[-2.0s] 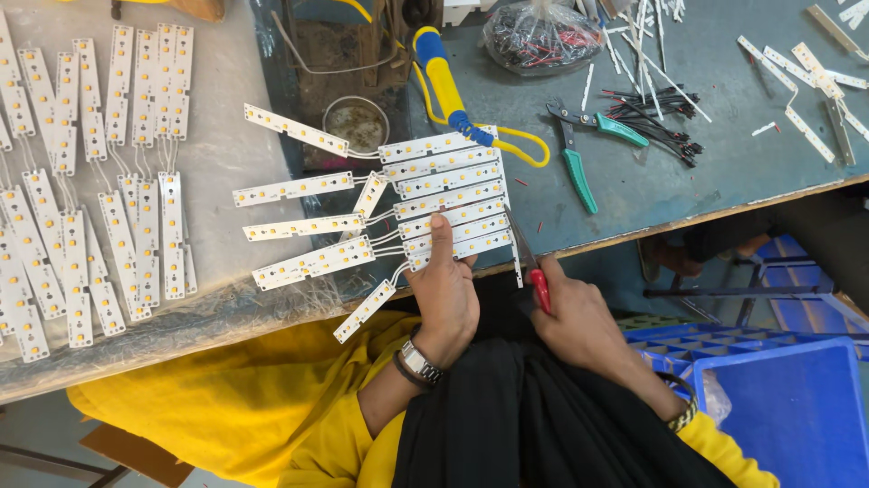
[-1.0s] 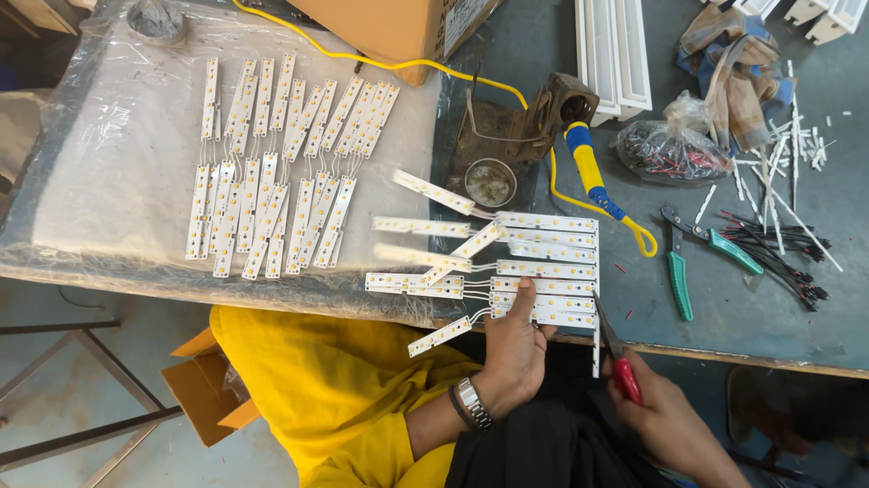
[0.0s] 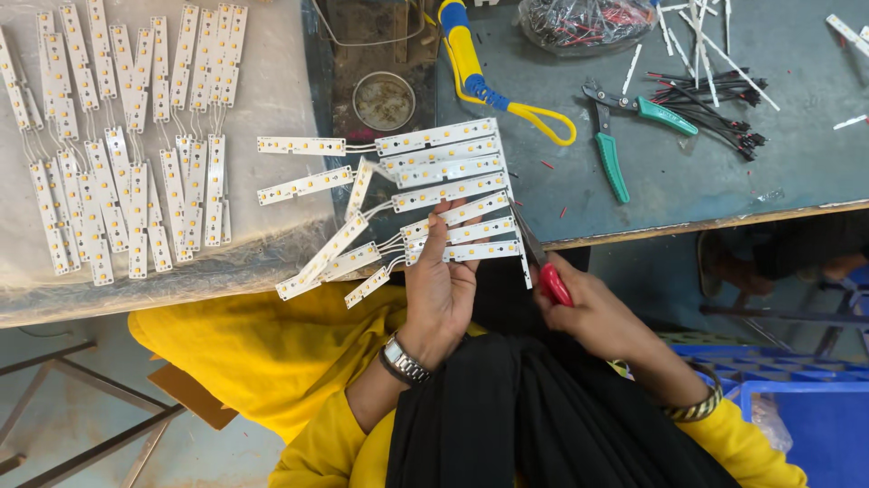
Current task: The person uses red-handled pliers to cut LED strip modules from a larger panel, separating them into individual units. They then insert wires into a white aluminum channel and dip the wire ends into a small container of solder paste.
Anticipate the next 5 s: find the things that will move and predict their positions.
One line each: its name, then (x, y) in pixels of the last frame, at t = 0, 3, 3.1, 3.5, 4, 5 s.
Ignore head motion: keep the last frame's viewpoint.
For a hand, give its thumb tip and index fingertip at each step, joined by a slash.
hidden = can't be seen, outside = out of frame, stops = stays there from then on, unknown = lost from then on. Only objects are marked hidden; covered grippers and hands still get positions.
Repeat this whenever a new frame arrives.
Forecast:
red-handled pliers: (547, 274) (549, 248) (543, 258) (547, 284) (571, 325) (549, 266)
LED strip panel: (437, 165) (456, 125) (456, 125) (456, 125) (529, 199) (439, 179)
right hand: (553, 319)/(538, 287) (569, 291)/(531, 261) (563, 301)/(528, 269) (561, 329)/(533, 300) (594, 361)/(567, 331) (558, 318)/(526, 264)

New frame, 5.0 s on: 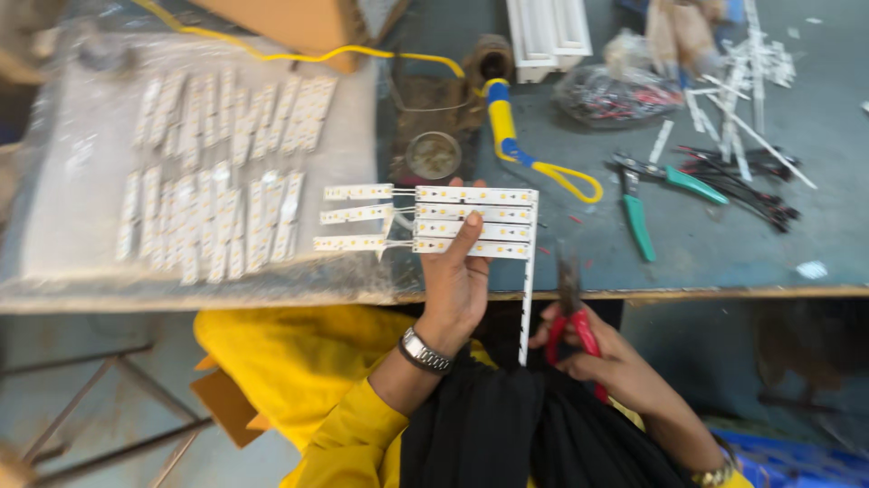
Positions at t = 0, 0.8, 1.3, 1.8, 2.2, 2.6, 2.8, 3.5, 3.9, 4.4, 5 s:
red-handled pliers: (570, 319) (555, 312) (561, 312) (561, 314) (565, 313) (577, 310) (574, 310) (556, 312) (549, 314) stops
LED strip panel: (464, 222) (485, 231) (487, 232) (493, 227) (496, 225) (498, 228) (498, 227) (499, 223) (489, 220) stops
left hand: (476, 217)/(454, 177) (505, 246)/(485, 205) (526, 251)/(511, 213) (525, 231)/(518, 205) (527, 227)/(521, 204) (530, 230)/(519, 202) (529, 220)/(520, 203) (527, 217)/(512, 201) stops
right hand: (576, 373)/(547, 315) (547, 354)/(533, 304) (550, 343)/(557, 313) (552, 345)/(552, 315) (559, 356)/(547, 318) (571, 349)/(563, 314) (569, 346)/(568, 312) (541, 353)/(538, 315) (532, 352)/(529, 304) (528, 349)/(531, 309) (530, 345)/(532, 312)

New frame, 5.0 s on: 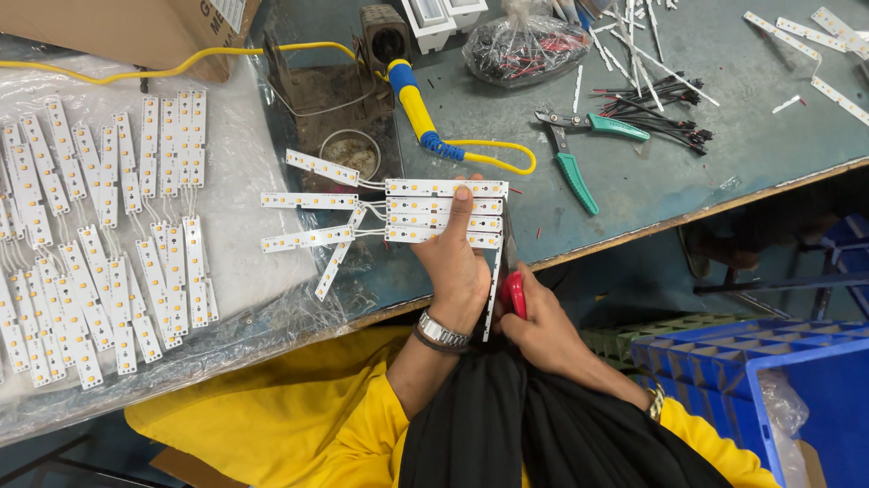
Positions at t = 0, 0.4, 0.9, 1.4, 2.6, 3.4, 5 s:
red-handled pliers: (513, 285) (511, 283) (502, 295) (497, 292) (497, 303) (501, 314) (709, 16)
LED strip panel: (437, 213) (433, 211) (421, 220) (414, 231) (418, 223) (415, 225) (351, 252)
left hand: (467, 193)/(447, 178) (460, 190)/(448, 177) (452, 201)/(434, 186) (452, 206)/(439, 191) (443, 200)/(440, 186) (439, 203)/(436, 189) (383, 239)/(372, 222)
right hand: (507, 321)/(500, 287) (506, 324)/(491, 301) (502, 334)/(486, 304) (498, 318)/(494, 288) (509, 346)/(479, 301) (531, 356)/(490, 313) (658, 45)/(648, 35)

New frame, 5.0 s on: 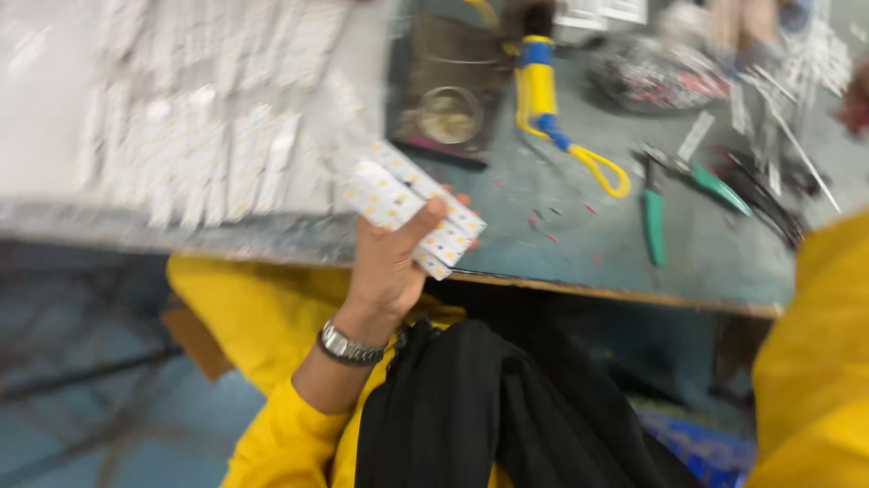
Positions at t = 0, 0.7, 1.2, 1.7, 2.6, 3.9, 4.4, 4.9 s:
red-handled pliers: (858, 115) hidden hidden hidden hidden (821, 96) stops
LED strip panel: (405, 203) (364, 250) (339, 298) (287, 322) (331, 161) (330, 172) stops
left hand: (436, 205)/(432, 186) (398, 247)/(399, 217) (329, 366)/(336, 319) (232, 347)/(260, 290) (351, 208)/(337, 133) (524, 235)/(522, 227) (529, 235)/(527, 229) (474, 235)/(474, 226)

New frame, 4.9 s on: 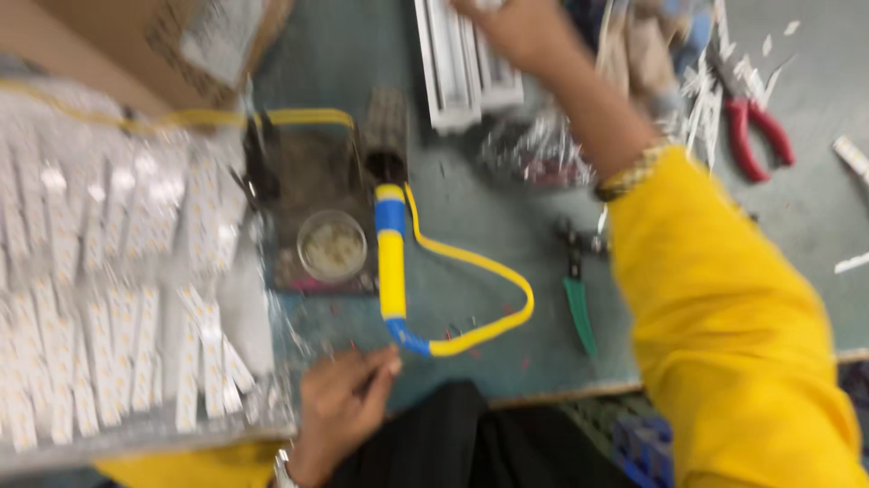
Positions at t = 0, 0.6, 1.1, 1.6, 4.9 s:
white aluminum channel: (494, 54) outside outside outside (96, 449)
left hand: (394, 360)/(392, 351) (406, 344)/(400, 336) (404, 347)/(399, 338) (401, 348)/(397, 339) outside/(136, 396)
right hand: outside outside outside outside (836, 234)/(827, 224)

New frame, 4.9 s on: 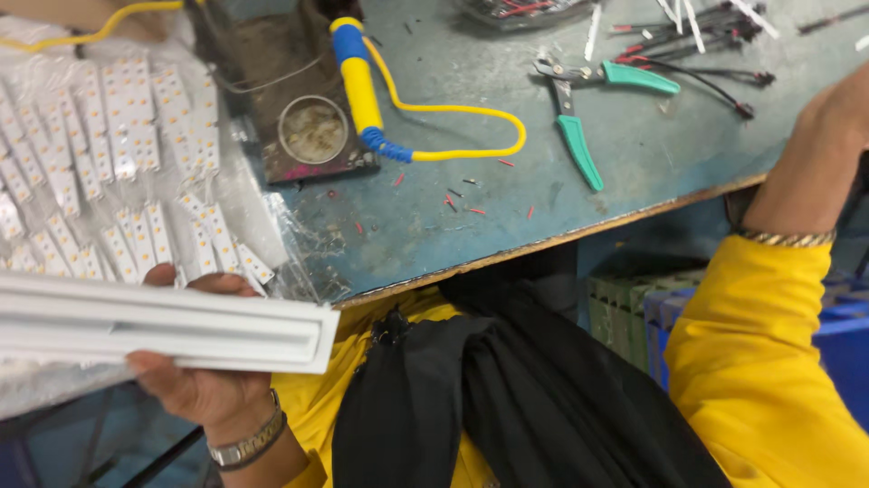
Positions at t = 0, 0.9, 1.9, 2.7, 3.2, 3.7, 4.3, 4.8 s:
white aluminum channel: (156, 328) (237, 275) (145, 284) (188, 264) (193, 264) (193, 259) (231, 253) (285, 188)
red and black connector wire: hidden (492, 220) (288, 382) (287, 375) (290, 371) (292, 374) (346, 317) (375, 286)
left hand: (133, 361)/(178, 283) (240, 326)/(259, 228) (202, 321)/(225, 333) (246, 295)/(263, 302) (253, 298)/(267, 303) (255, 291)/(268, 299) (225, 287)/(297, 287) (307, 242)/(321, 245)
right hand: outside (505, 226)/(509, 211) (336, 371)/(329, 370) (335, 368)/(323, 362) (334, 349)/(325, 349) (340, 357)/(337, 356) (359, 335)/(355, 331) (382, 301)/(376, 295)

